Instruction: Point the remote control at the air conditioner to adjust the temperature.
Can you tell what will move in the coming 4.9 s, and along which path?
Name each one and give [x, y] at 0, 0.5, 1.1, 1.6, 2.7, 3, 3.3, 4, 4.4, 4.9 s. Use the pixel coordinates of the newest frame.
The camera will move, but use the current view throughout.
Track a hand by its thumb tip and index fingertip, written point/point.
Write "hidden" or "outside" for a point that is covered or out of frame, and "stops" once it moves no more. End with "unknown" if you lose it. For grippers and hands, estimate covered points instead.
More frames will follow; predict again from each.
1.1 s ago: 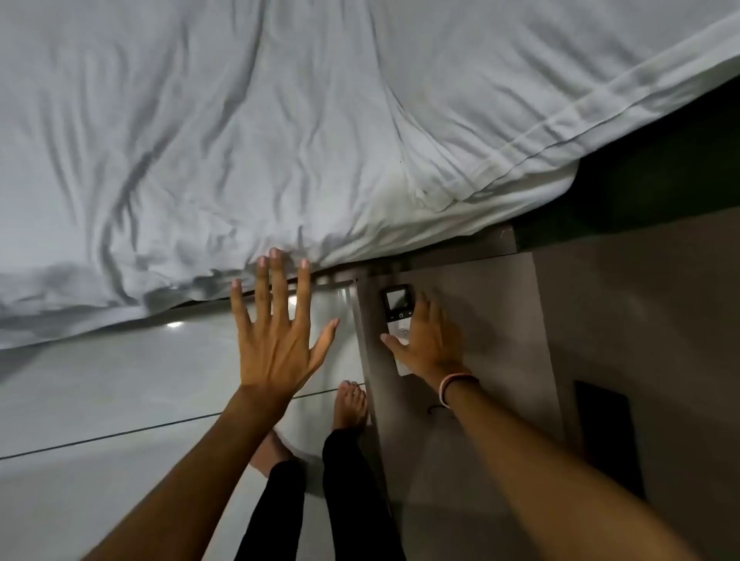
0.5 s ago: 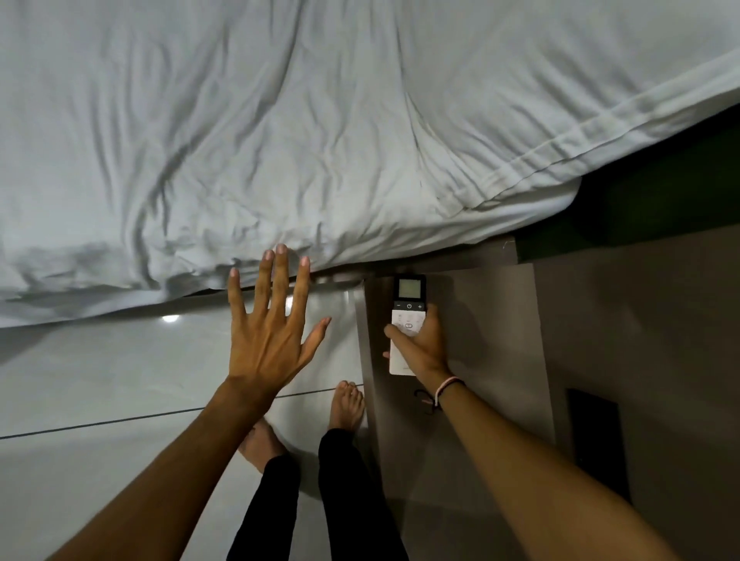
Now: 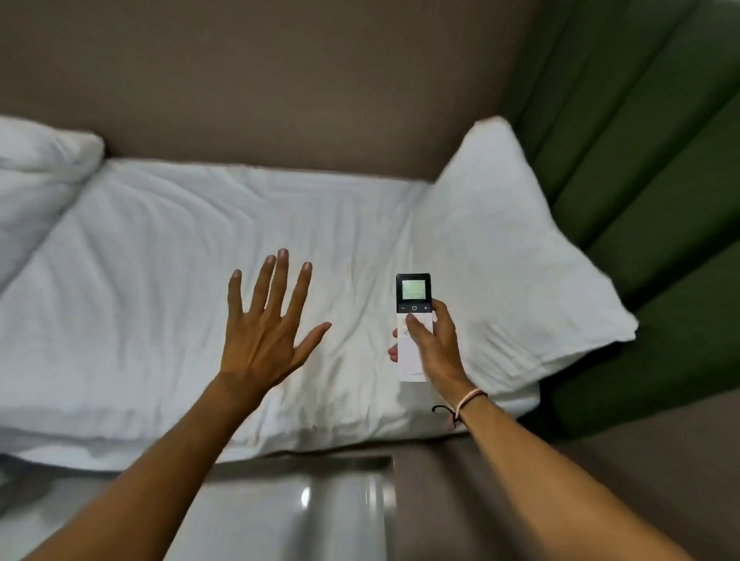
white and black remote control: [414, 327] outside hidden hidden hidden hidden hidden hidden hidden hidden
left hand: [324, 320]/[301, 263] outside unknown
right hand: [407, 321]/[410, 311] outside unknown

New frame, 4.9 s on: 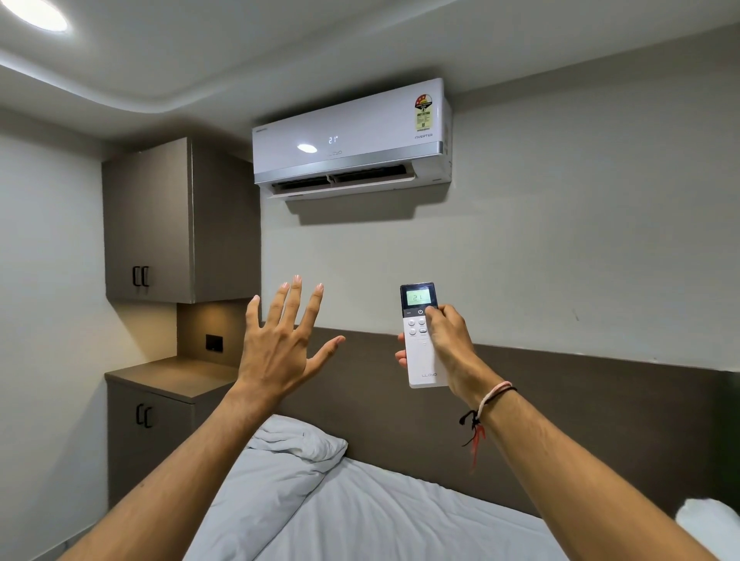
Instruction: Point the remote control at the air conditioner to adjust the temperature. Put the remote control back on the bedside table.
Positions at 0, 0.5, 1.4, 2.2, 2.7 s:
white and black remote control: [423, 335] [424, 334] [436, 341] outside outside
left hand: [341, 336]/[316, 289] [339, 336]/[314, 291] [351, 342]/[327, 298] outside/[526, 495] outside
right hand: [428, 309]/[420, 318] [429, 307]/[420, 316] [404, 325]/[431, 322] outside outside

